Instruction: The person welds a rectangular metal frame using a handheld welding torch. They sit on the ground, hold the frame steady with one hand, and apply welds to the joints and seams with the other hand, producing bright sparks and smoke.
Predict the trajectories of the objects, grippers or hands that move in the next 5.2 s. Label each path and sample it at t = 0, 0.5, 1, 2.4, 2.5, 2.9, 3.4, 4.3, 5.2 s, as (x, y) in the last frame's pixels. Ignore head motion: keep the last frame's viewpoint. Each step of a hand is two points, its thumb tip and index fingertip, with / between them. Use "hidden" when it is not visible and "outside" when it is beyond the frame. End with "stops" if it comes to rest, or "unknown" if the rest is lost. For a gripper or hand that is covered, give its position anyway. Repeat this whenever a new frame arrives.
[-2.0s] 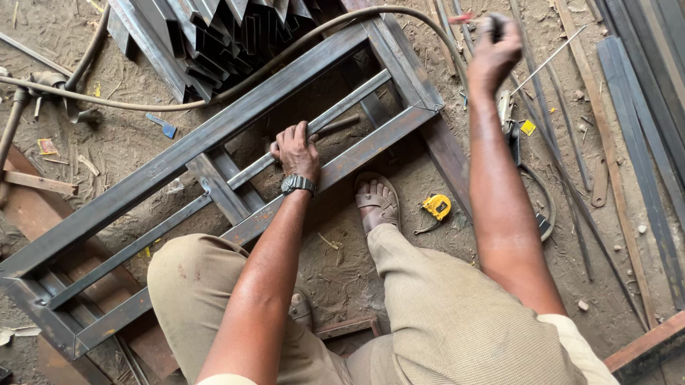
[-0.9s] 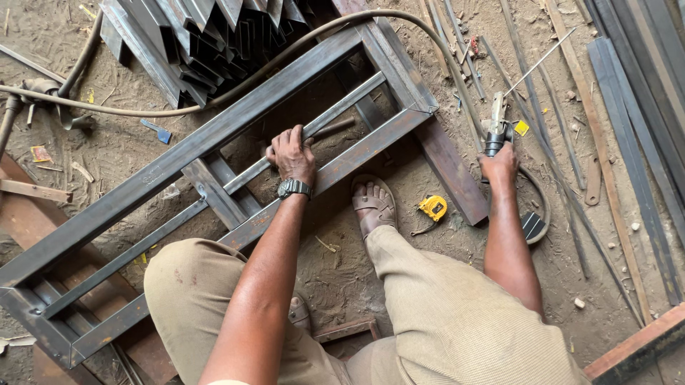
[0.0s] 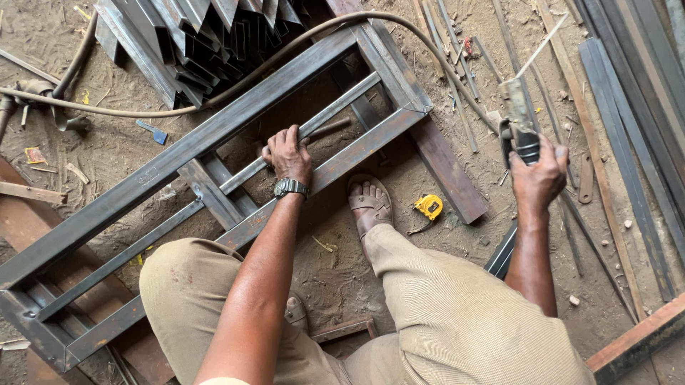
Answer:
welding electrode holder: (522, 130) (497, 152) (449, 141) (434, 141) (433, 141) (436, 143) (442, 145) (502, 135) (463, 146)
left hand: (303, 140)/(297, 127) (303, 140)/(297, 127) (305, 140)/(298, 127) (303, 147)/(296, 132) (304, 148)/(296, 133) (305, 149)/(297, 134) (305, 148)/(299, 132) (308, 146)/(301, 131) (302, 164)/(301, 148)
right hand: (515, 156)/(539, 142) (498, 166)/(490, 154) (428, 176)/(468, 137) (421, 181)/(450, 131) (420, 181)/(449, 131) (422, 182)/(453, 133) (426, 182)/(458, 135) (473, 148)/(489, 138) (434, 191)/(440, 172)

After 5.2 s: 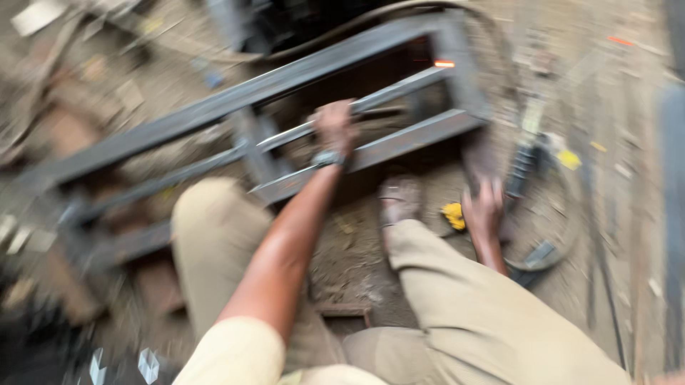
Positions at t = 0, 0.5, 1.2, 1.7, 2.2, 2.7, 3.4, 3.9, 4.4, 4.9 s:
yellow tape measure: (454, 216) (453, 213) (411, 150) (541, 220) (368, 222) hidden hidden hidden hidden hidden
left hand: (345, 119)/(350, 102) (363, 123)/(364, 107) (368, 124)/(369, 108) (375, 122)/(371, 108) (381, 126)/(378, 116) (378, 126)/(375, 116) (381, 124)/(376, 112) (374, 122)/(377, 111) stops
right hand: (466, 191)/(480, 175) (457, 227)/(475, 201) (429, 162)/(431, 136) (560, 231)/(553, 212) (382, 235)/(376, 220) (360, 237)/(356, 230) (360, 235)/(357, 232) (368, 242)/(369, 240) (368, 234)/(364, 226) (371, 234)/(371, 230)

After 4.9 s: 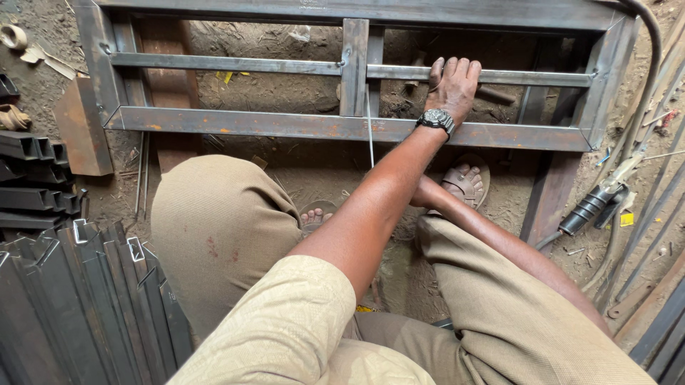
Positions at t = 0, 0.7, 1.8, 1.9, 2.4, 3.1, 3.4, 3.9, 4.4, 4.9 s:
welding electrode holder: (596, 199) (600, 198) (572, 119) (532, 128) (451, 145) (441, 147) (441, 143) (445, 139) (442, 147) (437, 140)
left hand: (465, 76)/(474, 69) (467, 76)/(476, 67) (476, 79)/(485, 66) (479, 81)/(484, 66) (493, 114)/(483, 76) (483, 114)/(482, 73) (488, 102)/(486, 66) (489, 98)/(485, 70) (486, 107)/(484, 73) (484, 97)/(482, 69)
right hand: (389, 193)/(389, 187) (573, 206)/(610, 211) (580, 147)/(608, 78) (523, 147)/(566, 70) (447, 196)/(482, 106) (443, 200)/(471, 109) (445, 197)/(472, 109) (442, 192)/(475, 105) (441, 196)/(470, 108) (439, 191)/(473, 103)

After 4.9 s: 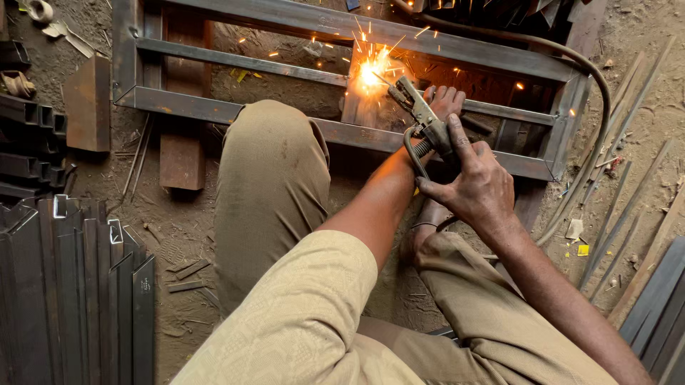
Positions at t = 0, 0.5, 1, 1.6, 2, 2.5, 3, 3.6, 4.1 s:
welding electrode holder: (429, 124) (428, 126) (433, 123) (431, 135) (427, 135) (427, 134) (427, 127) (447, 94) (455, 77)
left hand: (458, 126)/(457, 103) (461, 118)/(459, 105) (462, 125)/(457, 105) (456, 112)/(459, 101) (460, 128)/(460, 101) (455, 139)/(458, 100) (462, 105)/(461, 91) (470, 109)/(469, 87) (412, 97)/(424, 107)
right hand: (421, 187)/(453, 115) (421, 191)/(449, 119) (421, 186)/(456, 114) (427, 197)/(454, 125) (424, 199)/(450, 125) (425, 198)/(449, 125) (430, 191)/(449, 112) (430, 155)/(475, 81) (428, 139)/(491, 65)

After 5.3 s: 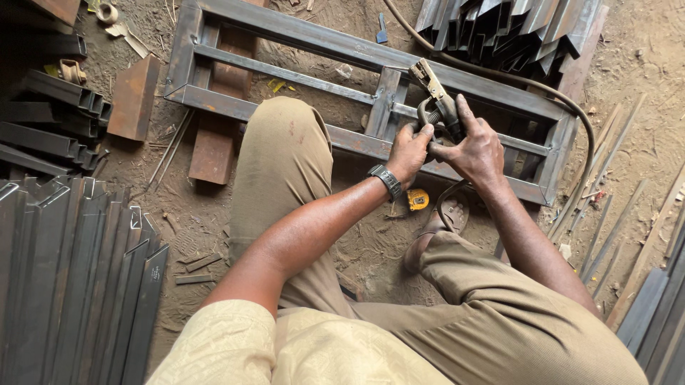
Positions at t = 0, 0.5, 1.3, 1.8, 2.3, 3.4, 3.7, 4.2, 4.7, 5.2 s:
welding electrode holder: (442, 106) (443, 103) (457, 99) (463, 106) (462, 109) (465, 110) (467, 112) (508, 115) (569, 152) (652, 341)
left hand: (430, 124)/(432, 127) (428, 125)/(429, 126) (440, 123)/(442, 126) (449, 129)/(447, 132) (449, 129)/(449, 131) (450, 129)/(449, 131) (452, 137)/(450, 132) (478, 140)/(483, 135) (481, 159)/(477, 153) (465, 166)/(460, 159)
right hand: (434, 146)/(463, 96) (431, 144)/(465, 91) (445, 142)/(479, 93) (451, 146)/(486, 99) (449, 149)/(485, 103) (451, 151)/(488, 101) (453, 151)/(492, 103) (474, 147)/(537, 116) (527, 178)/(570, 161) (592, 345)/(651, 374)

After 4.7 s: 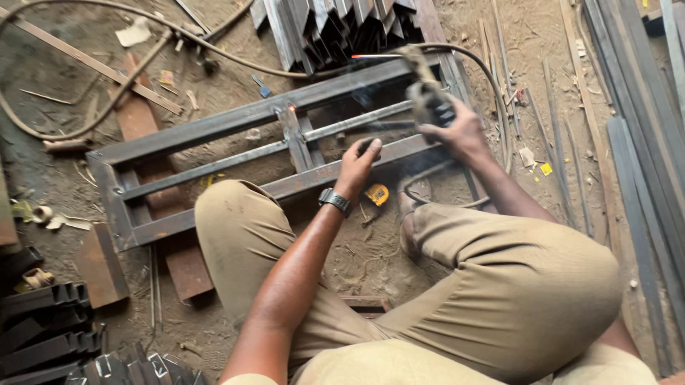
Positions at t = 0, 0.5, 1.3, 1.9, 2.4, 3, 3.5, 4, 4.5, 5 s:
welding electrode holder: (431, 94) (627, 179) (518, 143) (470, 115) (468, 116) (464, 117) (462, 115) (465, 117) (465, 119) (470, 116)
left hand: (379, 142)/(379, 139) (378, 155)/(375, 151) (396, 159)/(385, 148) (457, 139)/(441, 127) (459, 142)/(453, 112) (456, 144)/(445, 113) (455, 142)/(441, 111) (456, 141)/(447, 110) stops
right hand: (418, 131)/(442, 98) (591, 216)/(652, 205) (491, 172)/(526, 155) (446, 138)/(490, 114) (445, 138)/(490, 113) (444, 137)/(486, 113) (442, 138)/(482, 110) (444, 138)/(487, 113) stops

